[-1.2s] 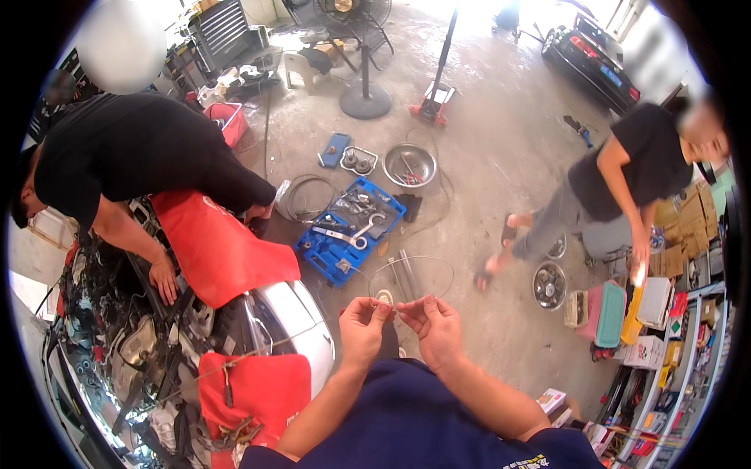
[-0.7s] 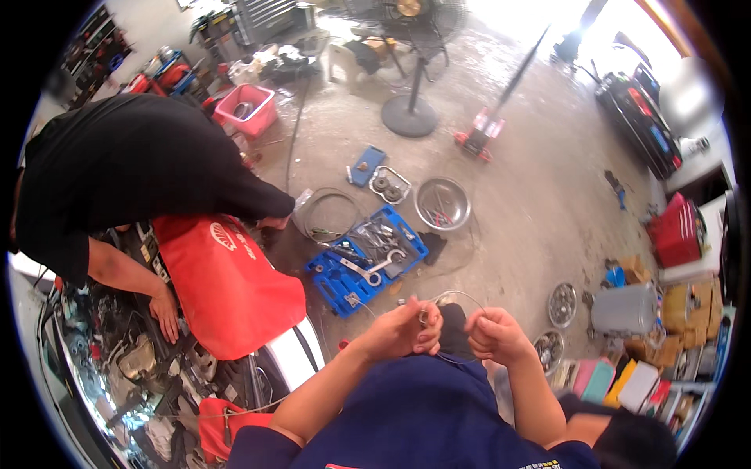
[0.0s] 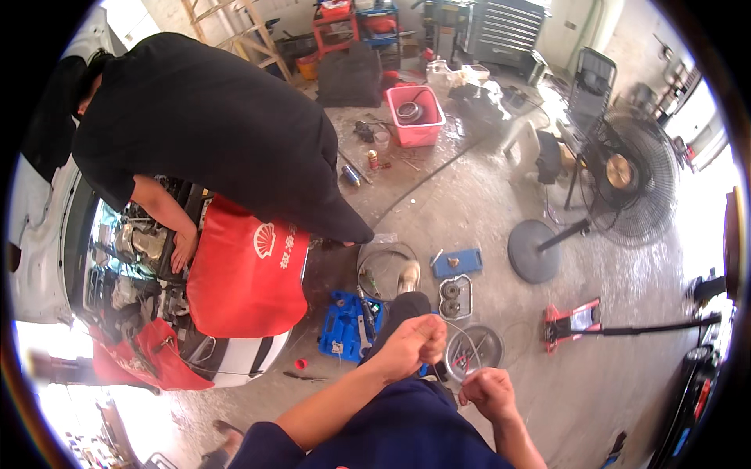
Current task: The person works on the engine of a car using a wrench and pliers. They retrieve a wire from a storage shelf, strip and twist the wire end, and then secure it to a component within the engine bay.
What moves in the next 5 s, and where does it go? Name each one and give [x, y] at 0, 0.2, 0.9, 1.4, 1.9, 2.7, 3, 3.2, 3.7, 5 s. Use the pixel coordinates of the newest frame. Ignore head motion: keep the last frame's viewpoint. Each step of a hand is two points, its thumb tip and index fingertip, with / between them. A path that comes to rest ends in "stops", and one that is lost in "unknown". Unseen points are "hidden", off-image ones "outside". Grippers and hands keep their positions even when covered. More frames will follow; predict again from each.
thin metal wire: [467, 338] [438, 248] [361, 74] [339, 36] [303, 29] [333, 23] [342, 21] [338, 24] [327, 29] [314, 45]
left hand: [432, 313]/[433, 335] [483, 227]/[476, 247] [393, 28]/[400, 33] [323, 40]/[331, 39] [286, 33]/[291, 32] [310, 0]/[309, 3] [345, 3]/[345, 5] [317, 5]/[320, 7] outside outside
right hand: [491, 367]/[463, 382] [521, 255]/[484, 284] [428, 52]/[434, 61] [356, 34]/[357, 37] [311, 28]/[311, 32] [342, 14]/[339, 18] [338, 23]/[335, 26] [329, 28]/[326, 32] [320, 30]/[318, 34] [307, 45]/[304, 48]

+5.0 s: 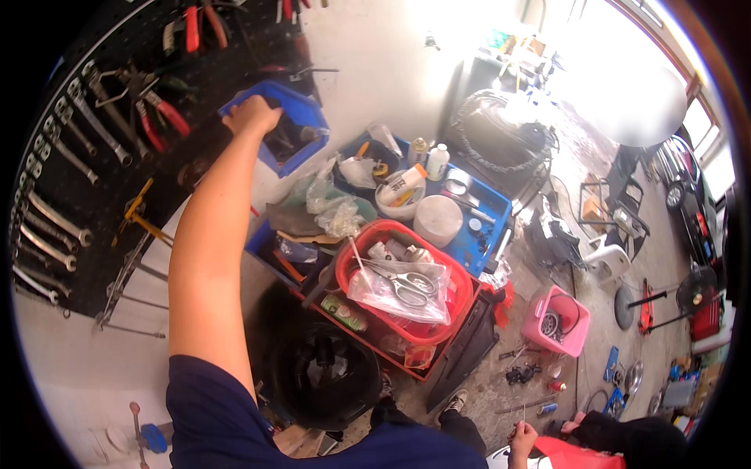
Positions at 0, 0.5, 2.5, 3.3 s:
thin metal wire: [523, 408] hidden hidden [703, 335]
small black tool: hidden [398, 175] [670, 346] hidden
left hand: [283, 111]/[260, 109] [407, 197]/[382, 183] [672, 349]/[668, 351] [686, 319]/[683, 319]
right hand: [522, 421]/[515, 426] [522, 422]/[513, 424] [659, 387]/[657, 388] [706, 337]/[705, 336]

